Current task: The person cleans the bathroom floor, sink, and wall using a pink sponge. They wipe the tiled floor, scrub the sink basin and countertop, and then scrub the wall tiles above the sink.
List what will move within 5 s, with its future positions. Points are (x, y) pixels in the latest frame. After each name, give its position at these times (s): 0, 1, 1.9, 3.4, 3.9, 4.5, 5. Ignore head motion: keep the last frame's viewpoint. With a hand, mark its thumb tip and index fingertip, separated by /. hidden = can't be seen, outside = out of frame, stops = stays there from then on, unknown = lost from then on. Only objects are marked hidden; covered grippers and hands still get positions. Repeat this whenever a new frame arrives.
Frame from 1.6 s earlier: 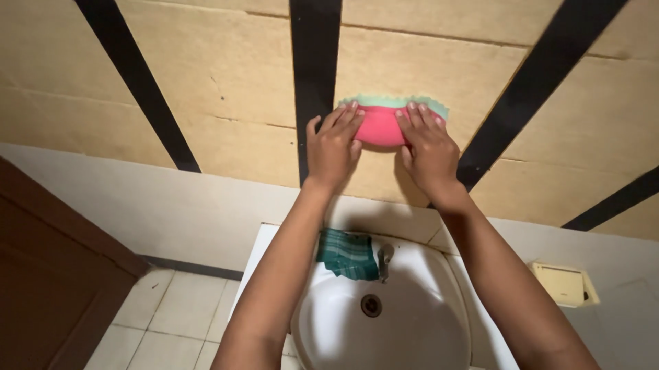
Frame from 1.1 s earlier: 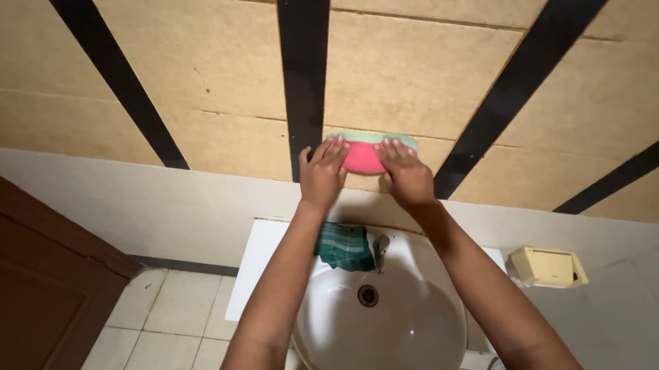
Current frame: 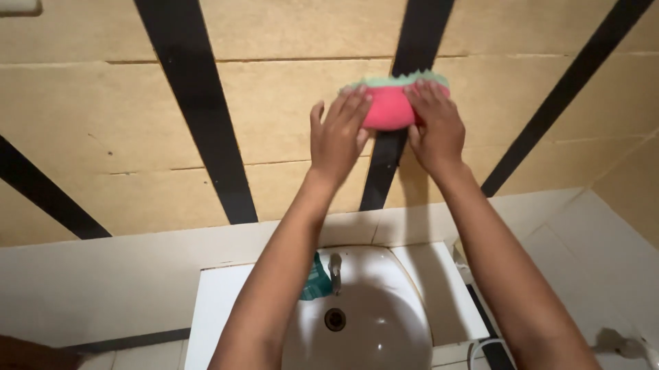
pink and green sponge: (394, 104) (382, 193) (318, 124) (458, 171) (491, 76) (475, 116) (465, 152)
left hand: (362, 128)/(368, 96) (363, 200)/(368, 188) (295, 145)/(293, 115) (434, 192)/(441, 164) (463, 97)/(476, 62) (451, 129)/(459, 107) (445, 166)/(446, 144)
right hand: (413, 126)/(407, 89) (397, 201)/(390, 187) (337, 142)/(324, 114) (478, 186)/(474, 161) (514, 97)/(514, 61) (492, 132)/(489, 107) (479, 165)/(475, 143)

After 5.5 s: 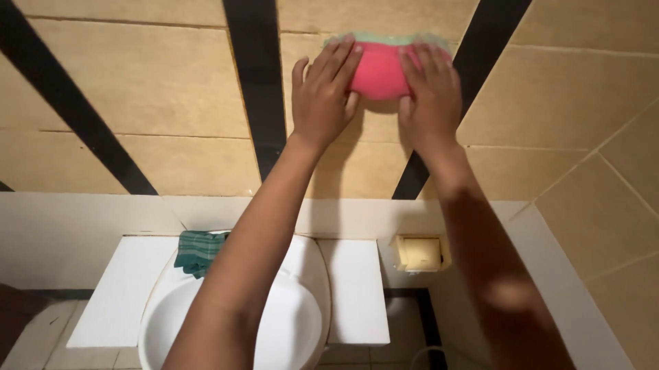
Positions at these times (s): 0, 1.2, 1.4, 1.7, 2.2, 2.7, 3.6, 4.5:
pink and green sponge: (385, 68) (403, 137) (418, 103) (420, 147) (400, 228) (391, 258) (362, 224) (402, 159)
left hand: (353, 89)/(358, 45) (377, 158)/(382, 123) (391, 130)/(399, 91) (394, 165)/(399, 139) (378, 242)/(386, 223) (361, 267)/(374, 244) (335, 237)/(337, 216) (371, 182)/(381, 145)
right hand: (411, 94)/(404, 51) (427, 156)/(425, 121) (446, 126)/(441, 84) (437, 166)/(432, 133) (414, 236)/(410, 217) (405, 274)/(403, 247) (379, 238)/(369, 216) (429, 178)/(423, 139)

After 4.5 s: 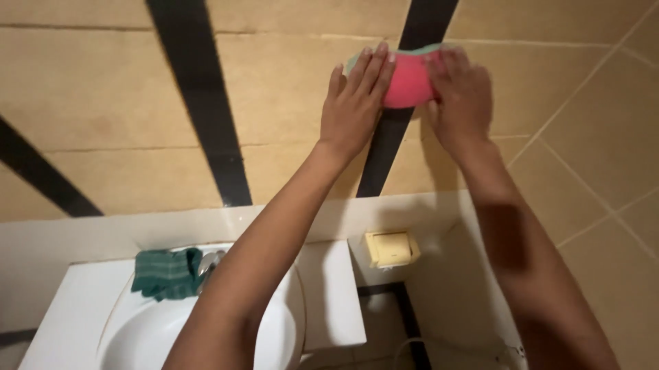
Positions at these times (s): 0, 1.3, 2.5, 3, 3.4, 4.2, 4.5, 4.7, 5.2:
pink and green sponge: (407, 78) (394, 83) (419, 31) (416, 72) (412, 140) (428, 107) (443, 50) (429, 88) (411, 159)
left hand: (378, 101)/(392, 57) (380, 109)/(380, 65) (397, 55)/(400, 15) (397, 87)/(400, 59) (394, 151)/(399, 130) (403, 123)/(414, 96) (416, 72)/(432, 33) (403, 108)/(417, 77) (384, 174)/(396, 154)
right hand: (428, 101)/(425, 59) (391, 111)/(411, 69) (434, 65)/(441, 19) (418, 95)/(429, 57) (416, 158)/(420, 132) (439, 133)/(444, 96) (458, 77)/(467, 32) (440, 110)/(441, 73) (422, 171)/(419, 146)

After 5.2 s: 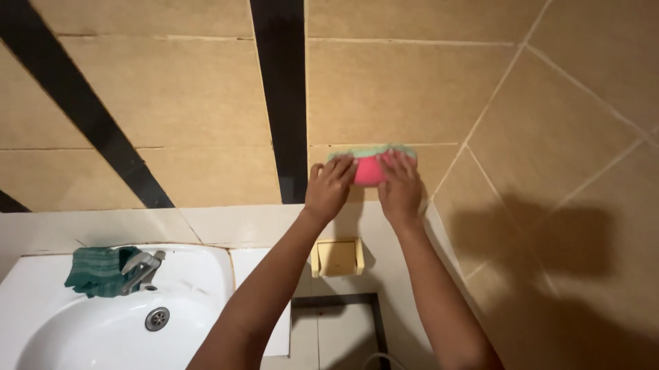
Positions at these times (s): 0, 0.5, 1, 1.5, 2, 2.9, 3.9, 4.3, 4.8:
pink and green sponge: (372, 166) (366, 161) (375, 103) (363, 179) (372, 171) (400, 124) (373, 225) (304, 209) (394, 126)
left hand: (344, 180)/(355, 161) (340, 178)/(349, 151) (344, 122)/(350, 91) (341, 197)/(345, 177) (351, 194)/(352, 161) (380, 130)/(390, 111) (349, 231)/(363, 210) (277, 224)/(282, 194) (362, 156)/(364, 117)
right hand: (384, 180)/(379, 154) (382, 178)/(381, 150) (391, 123)/(387, 85) (376, 190)/(369, 168) (389, 185)/(385, 157) (409, 145)/(414, 116) (380, 246)/(385, 219) (321, 228)/(317, 200) (417, 144)/(410, 111)

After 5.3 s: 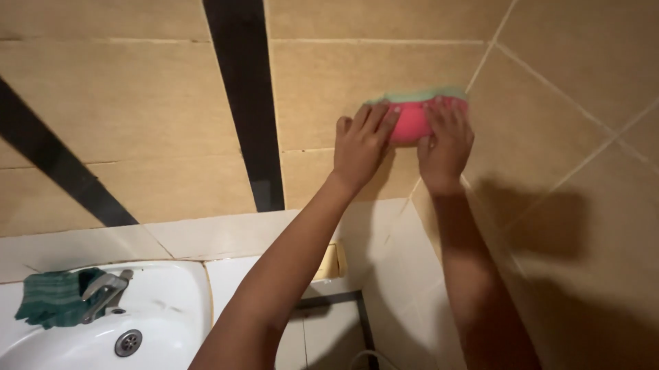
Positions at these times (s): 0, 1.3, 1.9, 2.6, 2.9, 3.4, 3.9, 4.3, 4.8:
pink and green sponge: (416, 117) (320, 283) (304, 327) (315, 333) (311, 286) (305, 321) (309, 322) (323, 309) (303, 331)
left hand: (389, 135)/(396, 108) (291, 292)/(298, 268) (291, 338)/(283, 304) (278, 343)/(276, 307) (277, 343)/(276, 306) (277, 341)/(273, 309) (274, 342)/(271, 309) stops
right hand: (427, 136)/(426, 105) (328, 300)/(327, 272) (308, 347)/(306, 311) (312, 349)/(304, 316) (306, 298)/(302, 270) (305, 334)/(297, 303) (302, 338)/(302, 302) (318, 322)/(308, 293) (297, 350)/(294, 313)

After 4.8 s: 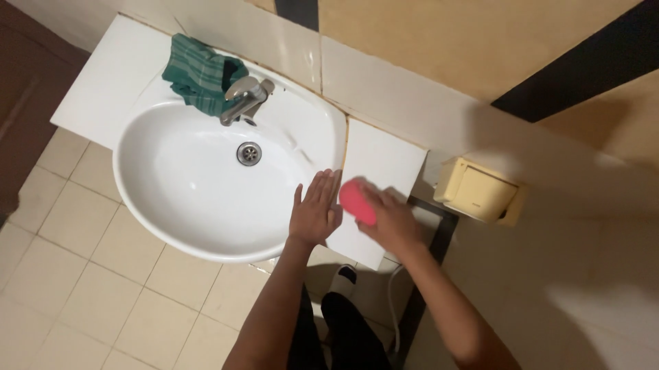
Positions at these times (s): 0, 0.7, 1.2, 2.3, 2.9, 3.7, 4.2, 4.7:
pink and green sponge: (371, 207) (374, 148) (393, 186) (406, 173) (398, 184) (398, 194) (397, 189) (390, 190)
right hand: (360, 224)/(364, 184) (366, 152)/(371, 120) (384, 201)/(380, 167) (391, 180)/(400, 147) (387, 194)/(386, 164) (397, 197)/(384, 174) (371, 191)/(392, 162) (369, 187)/(384, 161)

